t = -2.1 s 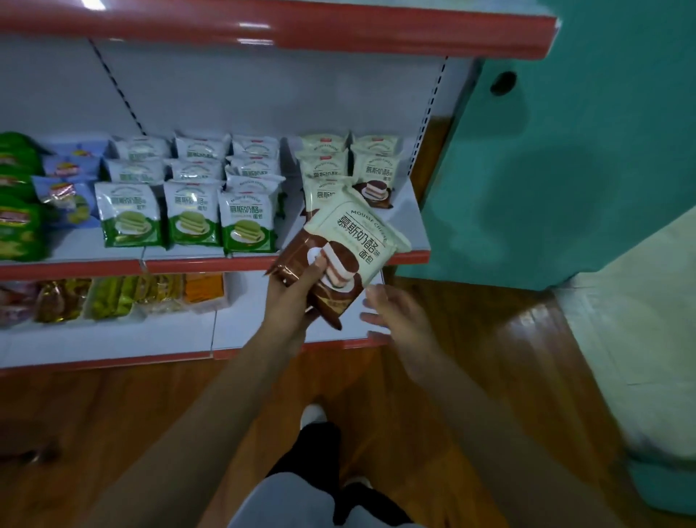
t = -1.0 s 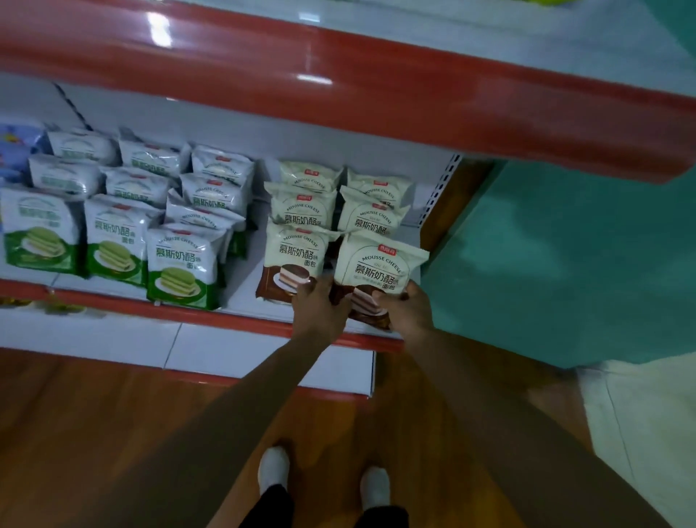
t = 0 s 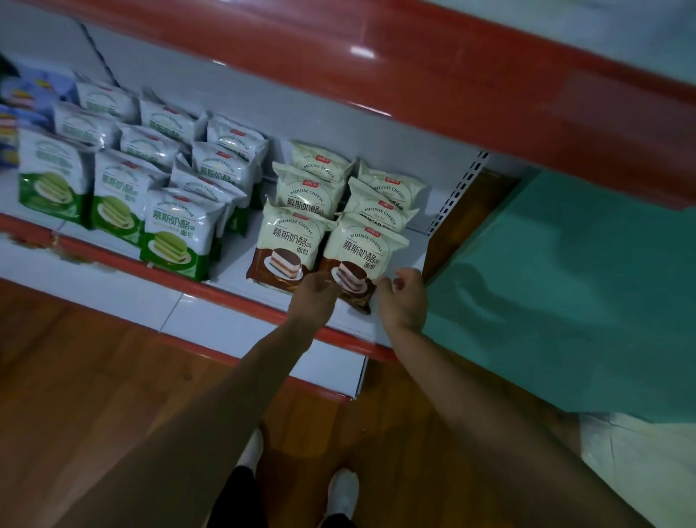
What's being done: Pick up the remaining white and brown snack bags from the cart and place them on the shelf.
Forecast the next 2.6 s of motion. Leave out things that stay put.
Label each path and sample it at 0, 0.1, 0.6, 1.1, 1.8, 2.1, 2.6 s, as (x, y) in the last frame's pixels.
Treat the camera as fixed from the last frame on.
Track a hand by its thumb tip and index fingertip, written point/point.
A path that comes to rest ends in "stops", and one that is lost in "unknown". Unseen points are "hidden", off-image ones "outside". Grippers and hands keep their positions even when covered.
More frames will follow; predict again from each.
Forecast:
left hand: (343, 280)/(336, 277) (334, 284)/(331, 282) (47, 430)/(56, 409) outside outside outside outside
right hand: (383, 275)/(394, 272) (375, 274)/(381, 270) (186, 345)/(177, 352) outside outside outside outside

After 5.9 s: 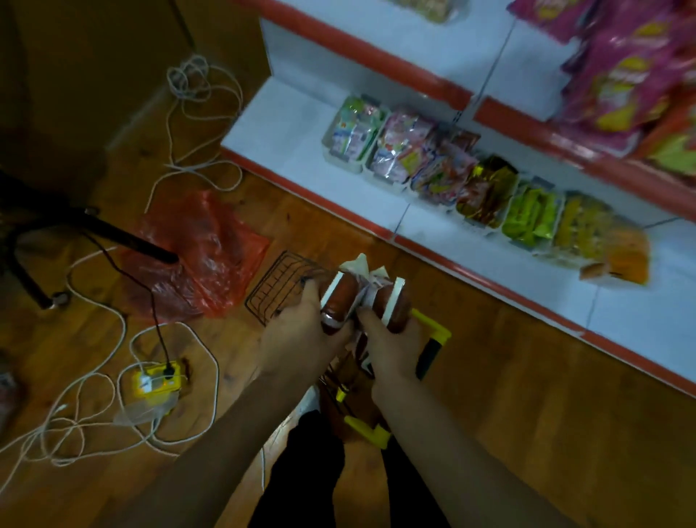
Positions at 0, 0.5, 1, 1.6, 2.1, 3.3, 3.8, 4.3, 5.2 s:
white and brown snack bag: hidden (524, 344) outside outside outside outside outside outside outside
white and brown snack bag: (343, 296) (491, 327) outside outside outside outside outside outside outside
left hand: (357, 315)/(328, 270) (491, 353)/(451, 274) outside outside outside outside outside outside outside

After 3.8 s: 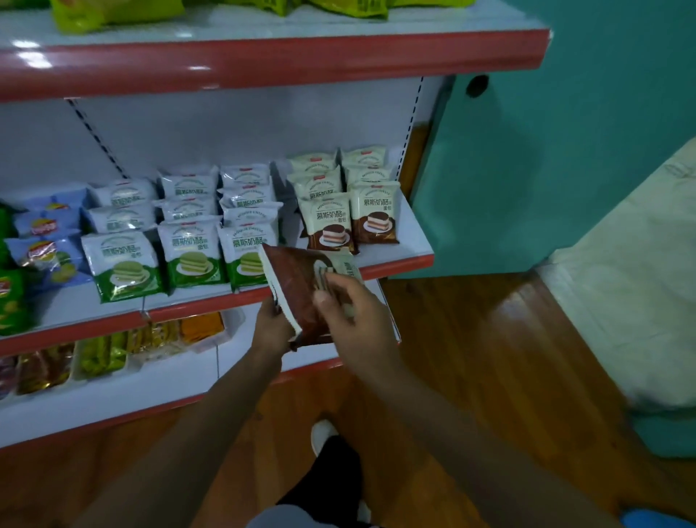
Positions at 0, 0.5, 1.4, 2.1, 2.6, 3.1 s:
white and brown snack bag: (312, 290) (352, 235) (394, 205) (377, 230) (381, 227) (380, 223)
white and brown snack bag: (299, 335) (357, 273) (344, 271) (368, 286) (362, 282) (369, 224)
left hand: (300, 301)/(299, 298) (354, 254)/(342, 239) (346, 267)/(329, 267) (366, 282)/(351, 285) (358, 278)/(345, 280) (378, 245)/(356, 218)
right hand: (315, 290)/(323, 271) (365, 229)/(415, 188) (403, 201)/(410, 178) (383, 225)/(382, 199) (387, 225)/(391, 183) (386, 195)/(377, 222)

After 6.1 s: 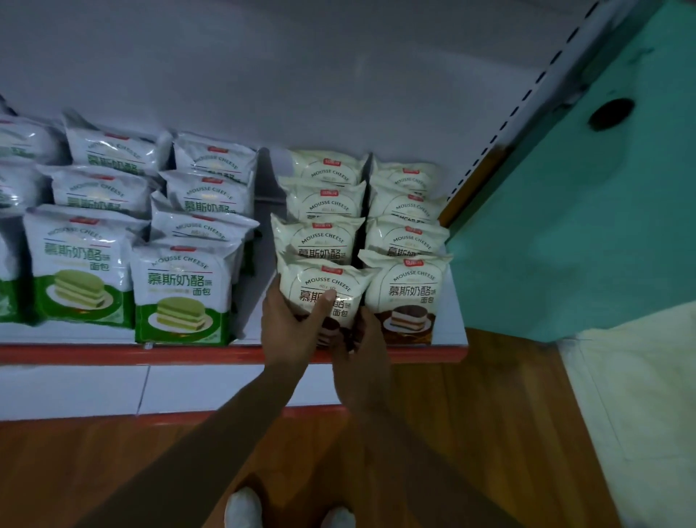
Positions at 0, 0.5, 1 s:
left hand: (336, 288)/(301, 275) (336, 288)/(280, 266) (340, 317)/(271, 276)

